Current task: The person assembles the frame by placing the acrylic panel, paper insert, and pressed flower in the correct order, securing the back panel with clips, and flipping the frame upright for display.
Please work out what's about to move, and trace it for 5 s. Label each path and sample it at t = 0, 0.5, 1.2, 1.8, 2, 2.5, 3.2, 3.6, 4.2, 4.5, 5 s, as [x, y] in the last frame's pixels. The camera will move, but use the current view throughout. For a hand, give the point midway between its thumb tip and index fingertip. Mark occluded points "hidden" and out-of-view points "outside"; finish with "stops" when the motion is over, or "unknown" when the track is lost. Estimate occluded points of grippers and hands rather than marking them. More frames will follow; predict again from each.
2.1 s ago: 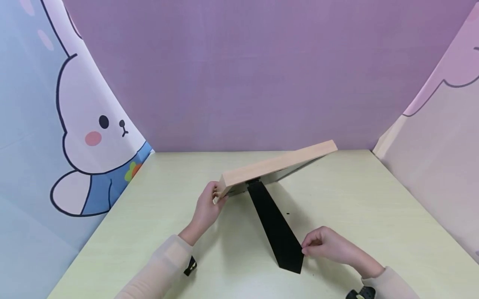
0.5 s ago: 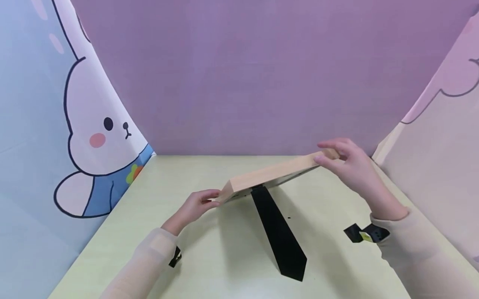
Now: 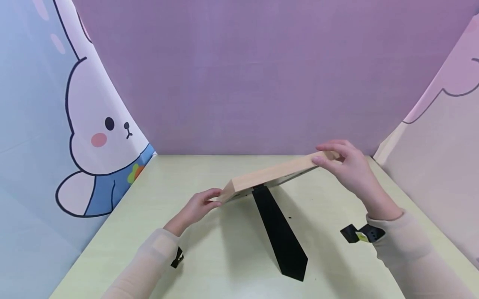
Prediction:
wooden picture frame with black stand: [275, 178] [275, 182] [273, 191] [270, 197] [270, 197] [270, 199] [264, 199] [267, 200] [270, 202] stops
left hand: [221, 198] [223, 207] [227, 230] [223, 209] [224, 199] [233, 199] [225, 203] [223, 208] [220, 211] [222, 215] [216, 200]
right hand: [313, 153] [317, 149] [319, 144] [324, 141] [313, 161] [296, 189] [307, 173] [313, 164] [317, 159] [318, 159] [323, 162]

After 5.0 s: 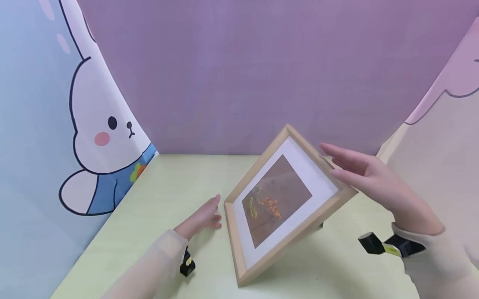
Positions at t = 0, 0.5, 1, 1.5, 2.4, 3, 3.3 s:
left hand: [218, 199] [229, 189] [222, 192] [215, 200] [224, 199] [225, 203] unknown
right hand: [325, 160] [329, 184] [327, 175] [325, 160] [338, 150] [330, 142] unknown

